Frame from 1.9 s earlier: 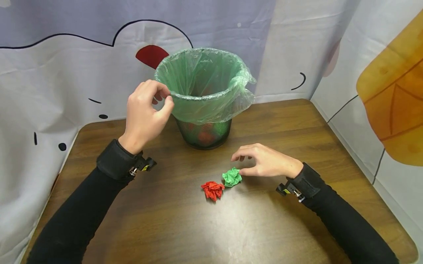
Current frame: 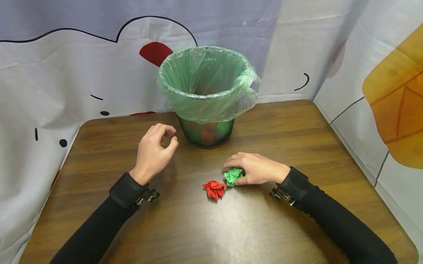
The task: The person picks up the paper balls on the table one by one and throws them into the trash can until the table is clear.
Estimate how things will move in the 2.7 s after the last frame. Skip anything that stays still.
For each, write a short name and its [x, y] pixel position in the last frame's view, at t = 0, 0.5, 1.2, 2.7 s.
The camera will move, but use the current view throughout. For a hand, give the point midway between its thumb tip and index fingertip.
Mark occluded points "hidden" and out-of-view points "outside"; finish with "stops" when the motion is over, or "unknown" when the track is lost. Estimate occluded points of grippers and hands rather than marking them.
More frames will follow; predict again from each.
green crumpled paper ball: [233, 177] [233, 175] [235, 159] hidden
right hand: [227, 175] [229, 174] [233, 159] unknown

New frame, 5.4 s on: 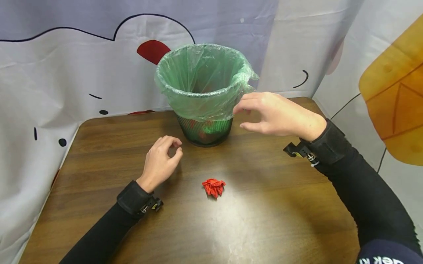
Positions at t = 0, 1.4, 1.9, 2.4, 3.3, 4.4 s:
left hand: [179, 147] [189, 152] [204, 164] [215, 176] [217, 185] unknown
right hand: [236, 123] [235, 152] [235, 154] [236, 156] [236, 158] unknown

